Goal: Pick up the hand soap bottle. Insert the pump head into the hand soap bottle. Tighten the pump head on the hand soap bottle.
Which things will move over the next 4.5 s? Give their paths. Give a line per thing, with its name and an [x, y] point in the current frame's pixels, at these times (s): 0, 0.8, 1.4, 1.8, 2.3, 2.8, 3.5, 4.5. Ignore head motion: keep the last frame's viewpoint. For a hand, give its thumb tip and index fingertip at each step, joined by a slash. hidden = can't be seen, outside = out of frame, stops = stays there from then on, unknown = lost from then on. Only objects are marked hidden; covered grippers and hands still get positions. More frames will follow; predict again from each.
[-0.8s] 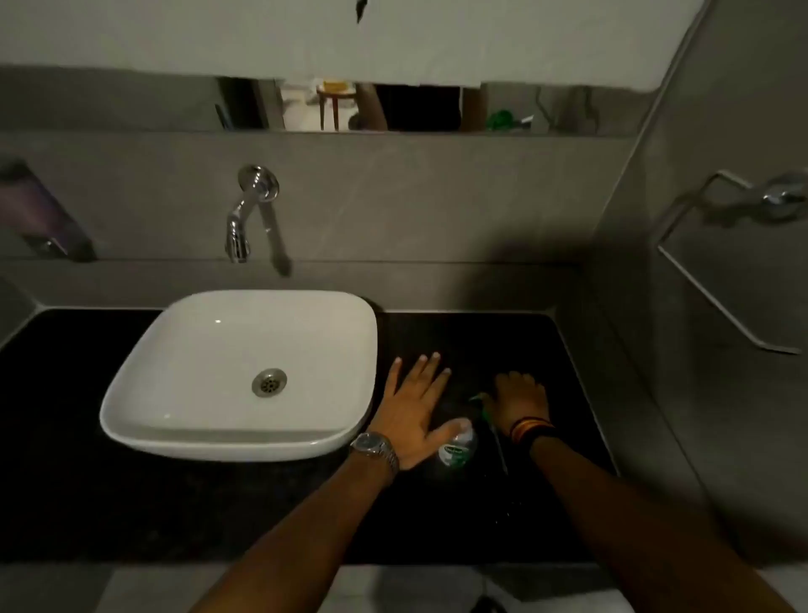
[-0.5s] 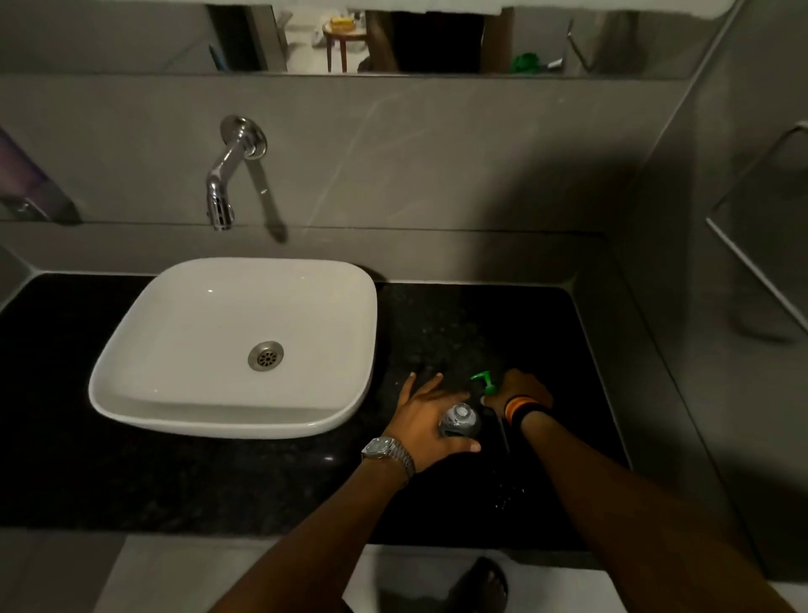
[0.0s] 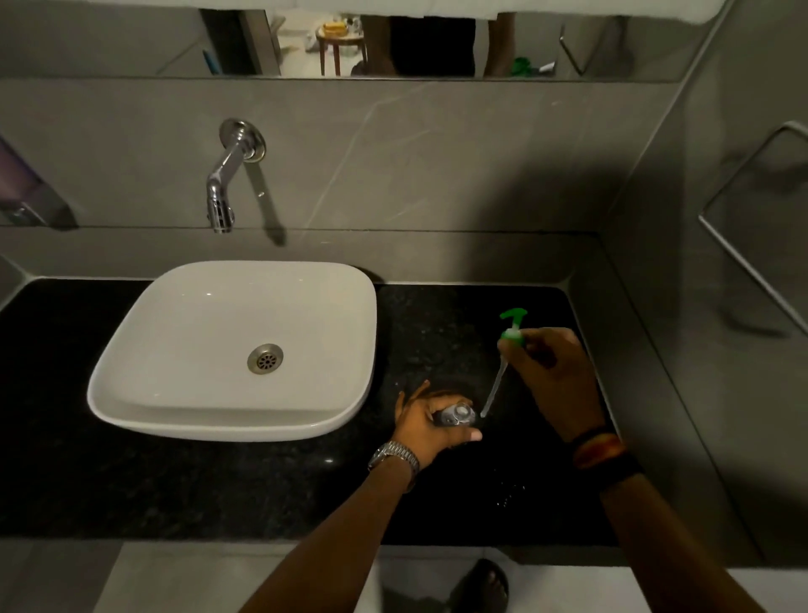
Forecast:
green pump head with tube: [513, 332] [468, 397] [463, 406] stops
right hand: [500, 343]/[509, 339] [459, 415]/[478, 403] [452, 424]/[467, 400] [445, 419]/[471, 402] [457, 423]/[468, 395] [461, 421]/[461, 400] [446, 420]/[467, 402] [456, 422]/[462, 403]

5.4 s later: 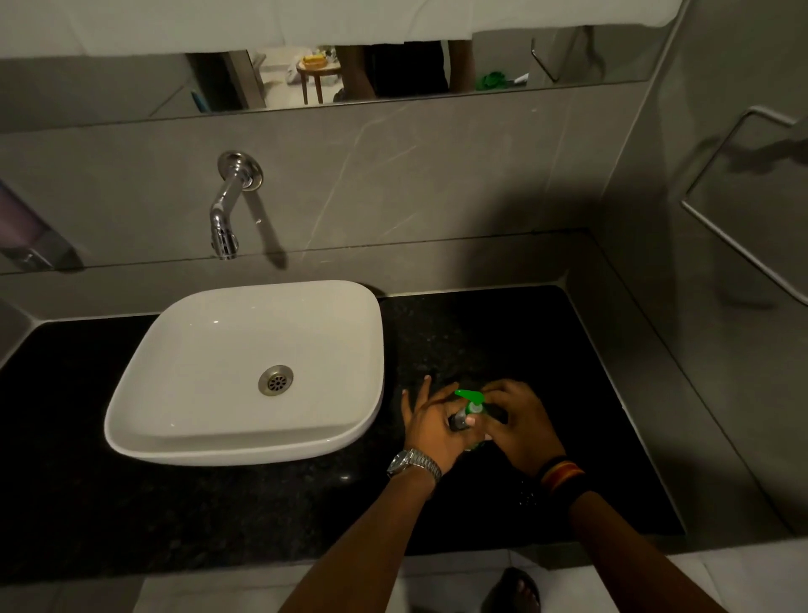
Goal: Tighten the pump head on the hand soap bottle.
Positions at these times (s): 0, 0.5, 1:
right hand: [472, 421]/[477, 406] [476, 405]/[467, 393] [486, 411]/[471, 415]

